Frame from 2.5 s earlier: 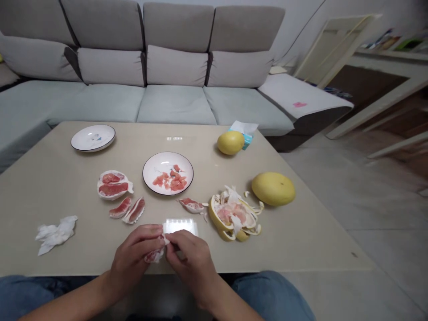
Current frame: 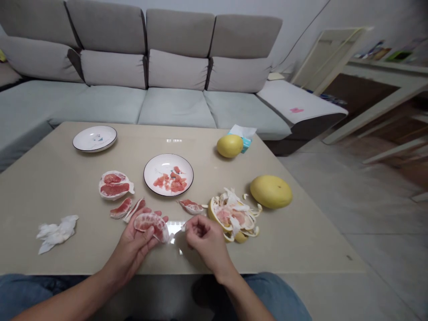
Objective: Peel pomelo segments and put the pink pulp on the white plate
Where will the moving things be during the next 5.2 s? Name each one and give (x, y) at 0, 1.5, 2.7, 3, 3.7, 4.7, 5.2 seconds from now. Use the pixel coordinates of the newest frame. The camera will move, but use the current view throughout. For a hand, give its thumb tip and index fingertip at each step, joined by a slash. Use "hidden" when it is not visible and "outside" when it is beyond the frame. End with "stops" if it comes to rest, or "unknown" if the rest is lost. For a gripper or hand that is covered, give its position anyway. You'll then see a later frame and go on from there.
pink pomelo segment with white membrane: (152, 224) (161, 233) (158, 227) (158, 231) (158, 243) (165, 231) (166, 237)
left hand: (155, 225)/(148, 206) (165, 233)/(161, 224) (158, 225)/(160, 216) unknown
right hand: (184, 227)/(186, 233) (180, 237)/(181, 249) (241, 206)/(238, 206) (238, 202)/(235, 198) (172, 237)/(173, 244) (210, 215)/(211, 226) (187, 224)/(182, 222)

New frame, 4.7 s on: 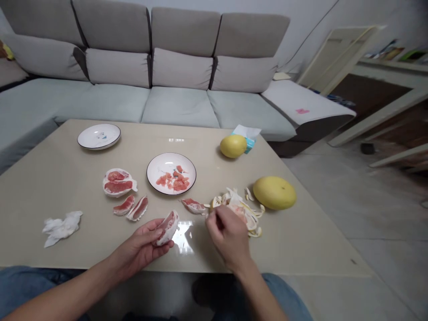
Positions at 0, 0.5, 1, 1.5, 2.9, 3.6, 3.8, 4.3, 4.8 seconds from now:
pink pomelo segment with white membrane: (167, 228) (168, 235) (166, 238) (165, 237) (170, 244) (164, 231) (166, 231) (168, 236) (170, 241)
left hand: (165, 230)/(171, 221) (170, 245)/(171, 230) (169, 244)/(165, 239) (167, 243)/(163, 240) (167, 246)/(166, 244) (161, 231)/(164, 224) (163, 231)/(167, 224) (168, 233)/(172, 229) (165, 239)/(170, 235)
right hand: (212, 214)/(213, 225) (189, 222)/(184, 220) (174, 239)/(175, 237) (175, 239)/(175, 237) (172, 247)/(177, 243) (201, 222)/(199, 218) (229, 208)/(222, 207) (174, 236)/(173, 235) (188, 225)/(187, 229)

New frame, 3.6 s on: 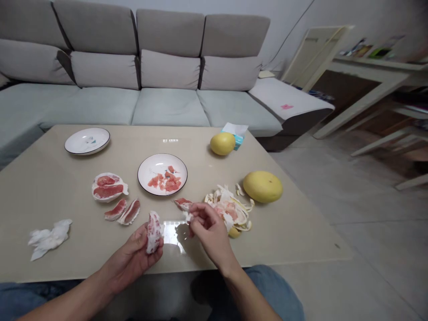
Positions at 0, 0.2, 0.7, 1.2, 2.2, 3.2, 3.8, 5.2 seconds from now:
pink pomelo segment with white membrane: (154, 233) (157, 233) (159, 238) (161, 242) (159, 243) (160, 249) (163, 249) (163, 246)
left hand: (150, 233)/(154, 226) (153, 233)/(157, 225) (158, 235)/(162, 230) (155, 241)/(161, 236) (163, 243)/(162, 242) (164, 246)/(165, 248) (163, 245)/(166, 244) (161, 242)/(178, 239)
right hand: (190, 220)/(189, 217) (217, 204)/(212, 204) (163, 237)/(164, 236) (177, 224)/(177, 229) (174, 233)/(171, 238) (178, 240)/(171, 246) (177, 241)/(174, 242) (171, 235)/(175, 239)

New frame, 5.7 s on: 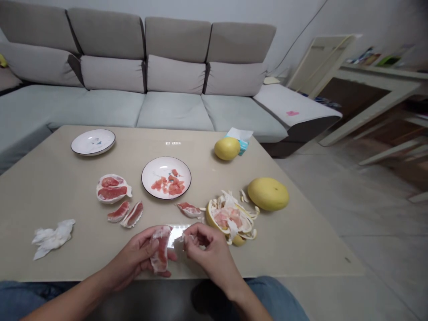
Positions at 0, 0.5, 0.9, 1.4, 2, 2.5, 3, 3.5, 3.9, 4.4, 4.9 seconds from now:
pink pomelo segment with white membrane: (160, 249) (159, 241) (153, 237) (155, 235) (157, 239) (160, 243) (155, 239) (150, 243) (157, 250) (161, 257) (157, 253)
left hand: (162, 240)/(172, 230) (157, 232)/(166, 220) (152, 224)/(160, 217) (154, 228)/(158, 218) (162, 242)/(164, 228) (162, 242)/(164, 227) (165, 247)/(162, 232) (157, 241)/(160, 239) (156, 255)/(164, 247) (161, 262)/(168, 253) (164, 254)/(171, 241)
right hand: (184, 239)/(183, 243) (232, 209)/(230, 211) (235, 208)/(233, 201) (212, 211)/(211, 215) (171, 248)/(164, 253) (170, 250)/(165, 258) (214, 220)/(217, 212) (167, 242)/(166, 248) (168, 239)/(167, 248) (173, 248)/(177, 251) (169, 248)/(178, 254)

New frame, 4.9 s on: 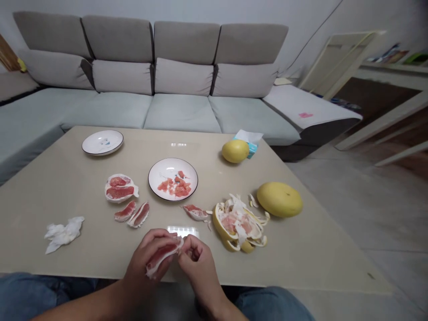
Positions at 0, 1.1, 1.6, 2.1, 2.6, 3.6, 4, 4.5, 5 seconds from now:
pink pomelo segment with white membrane: (163, 255) (156, 237) (156, 243) (160, 252) (162, 260) (156, 253) (155, 254) (155, 257) (163, 270)
left hand: (170, 256)/(177, 244) (164, 235)/(163, 229) (171, 243)/(163, 238) (169, 254)/(168, 246) (161, 258)/(172, 257) (166, 263)/(164, 255) (163, 259)/(162, 253) (161, 259)/(163, 254) (162, 266)/(177, 260)
right hand: (175, 251)/(184, 257) (217, 221)/(221, 230) (230, 216)/(225, 214) (183, 254)/(175, 253) (186, 260)/(182, 267) (178, 262)/(182, 264) (179, 252)/(185, 256) (182, 243)/(179, 244) (176, 245)/(176, 250)

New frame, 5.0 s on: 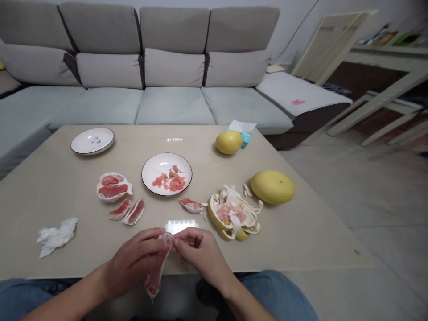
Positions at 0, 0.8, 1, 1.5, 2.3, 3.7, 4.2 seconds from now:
pink pomelo segment with white membrane: (157, 265) (160, 266) (161, 266) (165, 248) (155, 261) (159, 242) (161, 244)
left hand: (156, 261)/(170, 254) (156, 259)/(171, 247) (158, 264)/(170, 256) (172, 276)/(171, 239) (165, 246)/(173, 251) (164, 236)/(173, 233) (163, 238)/(174, 242)
right hand: (170, 239)/(171, 244) (172, 243)/(174, 247) (175, 246)/(178, 248) (180, 239)/(185, 241) (179, 238)/(181, 239) (171, 239)/(177, 241) (178, 239)/(185, 238)

